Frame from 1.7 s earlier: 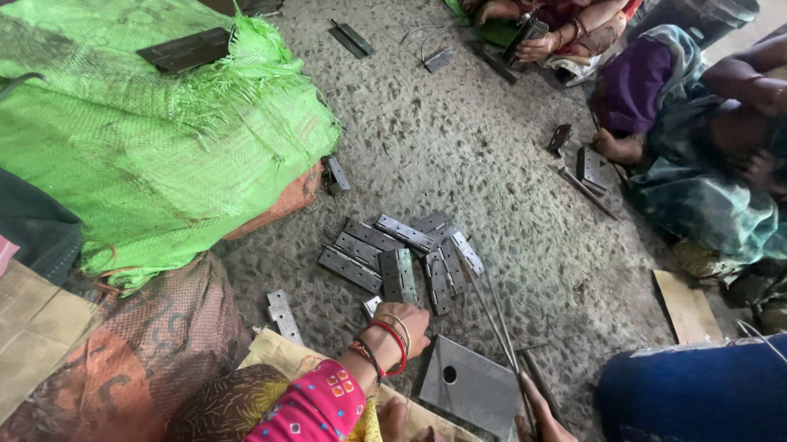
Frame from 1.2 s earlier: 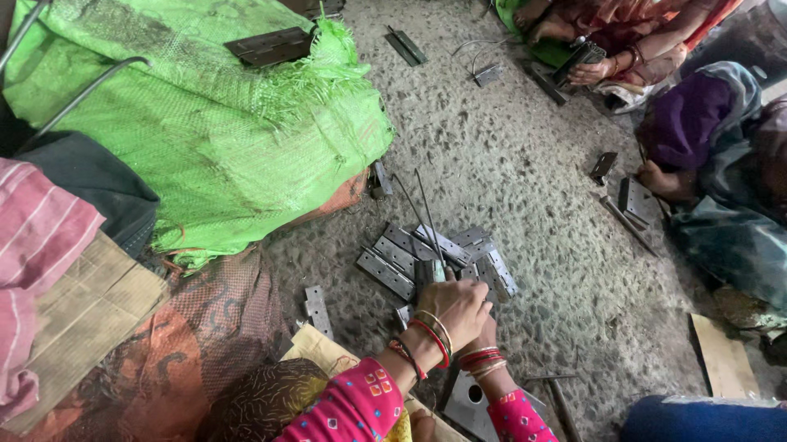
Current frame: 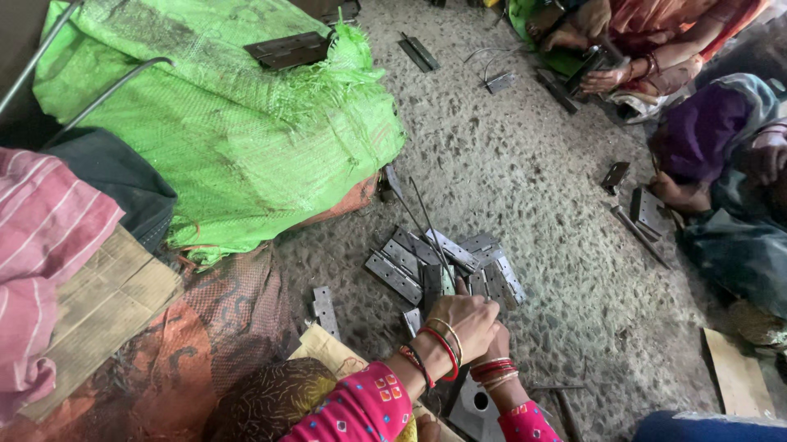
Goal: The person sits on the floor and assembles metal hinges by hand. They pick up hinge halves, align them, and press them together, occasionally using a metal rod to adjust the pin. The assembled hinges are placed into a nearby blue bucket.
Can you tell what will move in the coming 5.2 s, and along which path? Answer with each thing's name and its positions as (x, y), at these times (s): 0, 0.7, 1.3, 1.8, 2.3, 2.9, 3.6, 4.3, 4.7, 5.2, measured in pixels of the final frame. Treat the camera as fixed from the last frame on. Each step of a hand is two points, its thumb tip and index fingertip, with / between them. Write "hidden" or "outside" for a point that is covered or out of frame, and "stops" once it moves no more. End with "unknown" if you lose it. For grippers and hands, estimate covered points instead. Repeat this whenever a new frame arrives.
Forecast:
long bent metal wire: (437, 252) (455, 228) (457, 245) (471, 349) (360, 327) (514, 310) (511, 360) (610, 285) stops
left hand: (497, 323)/(485, 313) (498, 328)/(489, 312) (497, 332)/(488, 311) (498, 342)/(486, 331) (504, 334)/(492, 325) (494, 343)/(481, 334) (484, 345)/(474, 334) (486, 298)/(472, 292) (487, 294)/(474, 287) (491, 304)/(475, 297)
right hand: (463, 321)/(468, 313) (468, 284)/(474, 255) (468, 312)/(472, 305) (494, 429)/(500, 391) (444, 402)/(441, 398) (526, 382)/(541, 355) outside/(530, 416) (466, 355)/(478, 335) (409, 378)/(431, 354) (431, 364)/(437, 357)

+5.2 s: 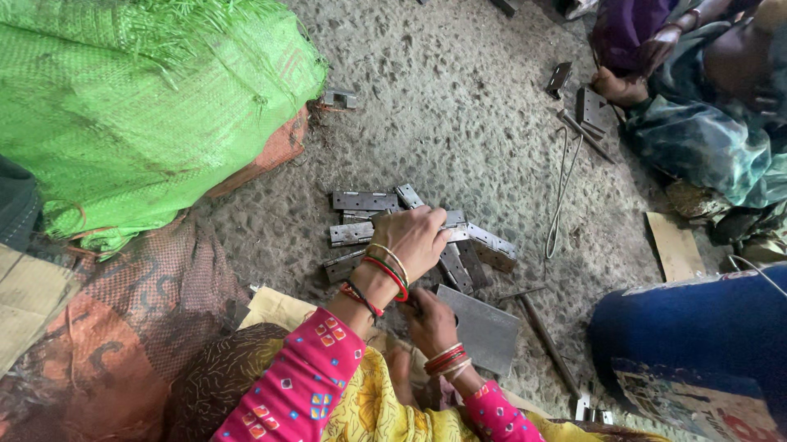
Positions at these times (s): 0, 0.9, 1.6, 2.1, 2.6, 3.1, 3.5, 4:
left hand: (451, 232)/(434, 228) (452, 247)/(438, 239) (450, 258)/(438, 247) (450, 267)/(437, 255) (449, 271)/(437, 257) (447, 274)/(436, 259) (452, 271)/(438, 260) (447, 254)/(434, 241)
right hand: (403, 302)/(408, 294) (453, 322)/(471, 300) (465, 313)/(470, 292) (445, 317)/(457, 302) (468, 309)/(476, 297) (443, 315)/(452, 306) (457, 318)/(463, 306) (456, 312)/(464, 300)

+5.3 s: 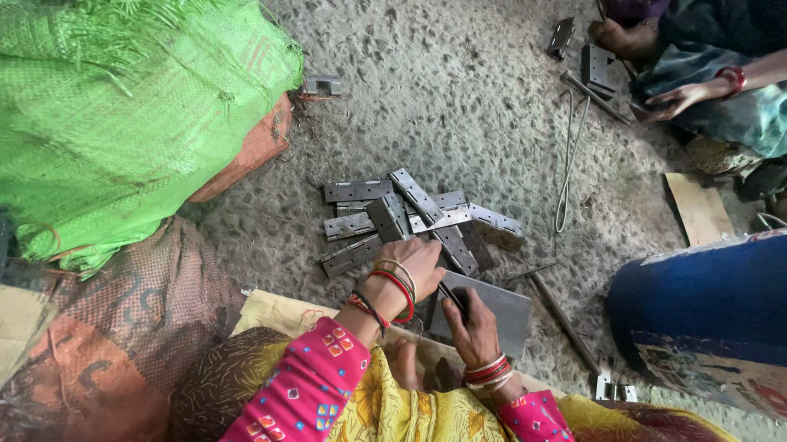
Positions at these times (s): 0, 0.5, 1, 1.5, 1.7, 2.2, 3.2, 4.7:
stack of nested metal hinges: hidden (448, 274) (453, 284) (453, 286) (457, 286) (445, 282) (429, 254) (435, 258)
left hand: (444, 270)/(430, 257) (450, 260)/(437, 253) (449, 258)/(444, 240) (453, 263)/(445, 239) (455, 262)/(456, 239) (454, 264)/(442, 250) (437, 200)/(439, 210) (444, 215)/(452, 217)
right hand: (447, 301)/(454, 296) (470, 293)/(458, 298) (471, 293)/(459, 294) (472, 296)/(460, 297) (480, 288)/(466, 285) (471, 285)/(454, 291) (489, 252)/(500, 252) (459, 263)/(468, 252)

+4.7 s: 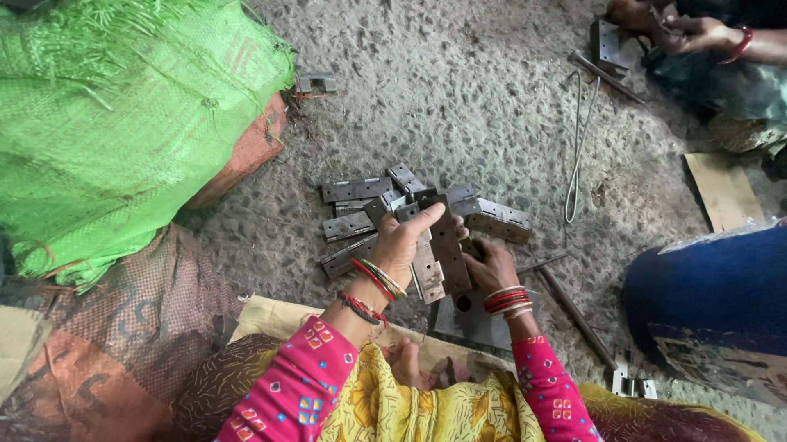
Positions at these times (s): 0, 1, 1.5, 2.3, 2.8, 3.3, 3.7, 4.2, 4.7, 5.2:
stack of nested metal hinges: (433, 252) (421, 251) (445, 253) (439, 253) (422, 249) (430, 260) (469, 255) (477, 265) (479, 276) (480, 274)
steel butt hinge: hidden hidden hidden hidden (485, 216) (485, 216) (485, 216) (497, 231) (495, 258) (504, 301)
left hand: (440, 207)/(449, 209) (418, 206)/(422, 208) (444, 221)/(443, 214) (433, 200)/(442, 201) (410, 195)/(417, 203) (436, 224)/(432, 219) (487, 264)/(474, 245) (494, 274)/(480, 255) (496, 283)/(484, 264) (495, 283)/(481, 264)
right hand: (463, 254)/(472, 242) (476, 300)/(485, 293) (486, 237)/(479, 236) (461, 215)/(461, 219) (528, 212)/(527, 217) (488, 215)/(497, 215) (504, 237)/(519, 211) (507, 239)/(515, 231) (500, 263)/(512, 258) (487, 297)/(506, 289)

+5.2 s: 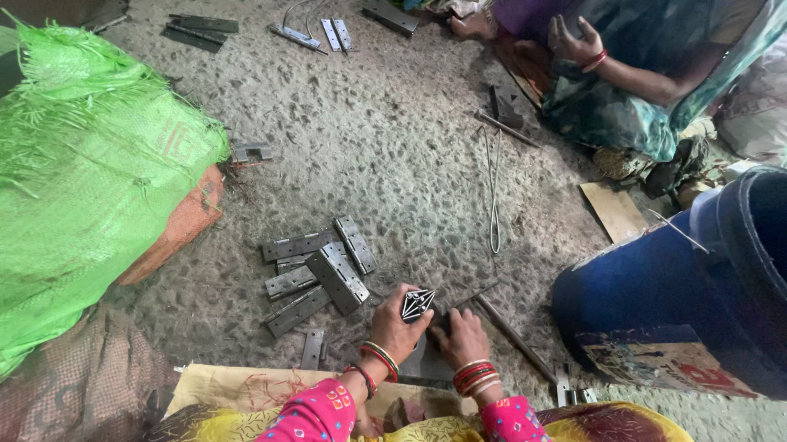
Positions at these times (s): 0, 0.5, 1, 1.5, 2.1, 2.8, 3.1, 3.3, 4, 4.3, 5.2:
stack of nested metal hinges: (417, 303) (417, 307) (420, 309) (417, 303) (416, 301) (419, 308) (421, 306) (415, 309) (422, 305) (421, 303) (423, 334)
steel butt hinge: (440, 325) (440, 324) (437, 296) (427, 313) (452, 300) (471, 310) (461, 302) (427, 305) (440, 324) (434, 335) (432, 337)
left hand: (431, 310)/(417, 294) (432, 313)/(420, 297) (436, 316)/(422, 297) (428, 313)/(418, 290) (432, 310)/(419, 292) (432, 315)/(419, 295) (434, 311)/(421, 295) (431, 317)/(420, 299) (433, 312)/(419, 292) (433, 310)/(418, 292) (435, 301)/(434, 303)
right hand: (432, 326)/(449, 316) (425, 334)/(449, 317) (440, 309)/(444, 308) (434, 332)/(441, 322) (455, 333)/(457, 325) (460, 333)/(470, 319) (460, 336)/(466, 323) (431, 333)/(439, 325) (438, 335)/(451, 337) (431, 331)/(447, 322) (427, 357)/(419, 343)

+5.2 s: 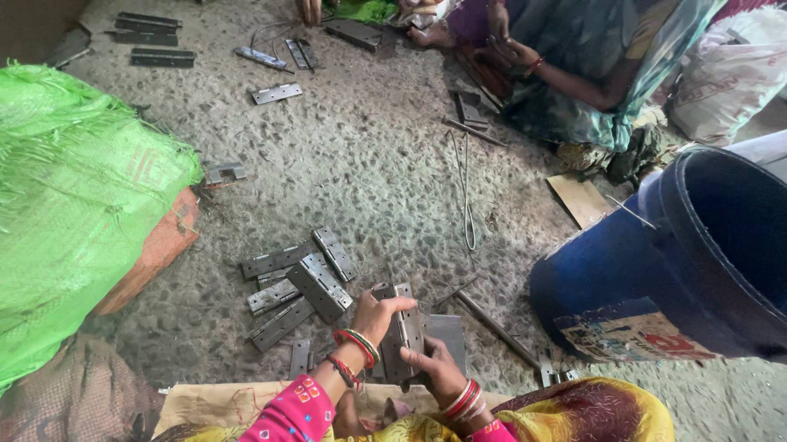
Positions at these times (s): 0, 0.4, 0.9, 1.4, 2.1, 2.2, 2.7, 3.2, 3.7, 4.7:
stack of nested metal hinges: (401, 331) (446, 316) (706, 237) (712, 209) hidden hidden hidden hidden hidden hidden
blue plastic bucket: (674, 264) (674, 264) (674, 264) (674, 264) (705, 285) (706, 289) (708, 285) (705, 281) (706, 284) (714, 286)
left hand: (408, 297)/(409, 301) (385, 273)/(410, 298) (395, 303)/(392, 312) (405, 331)/(393, 326) (374, 351)/(361, 334) (371, 356)/(357, 339) (376, 363)/(359, 347) (382, 378)/(365, 359) (390, 367)/(367, 356) (382, 364)/(360, 351)
right hand: (406, 353)/(400, 341) (461, 339)/(443, 320) (706, 218)/(690, 214) (677, 193)/(692, 208) (639, 216)/(668, 222) (640, 218)/(668, 222) (644, 213)/(668, 219) (640, 210)/(667, 218) stops

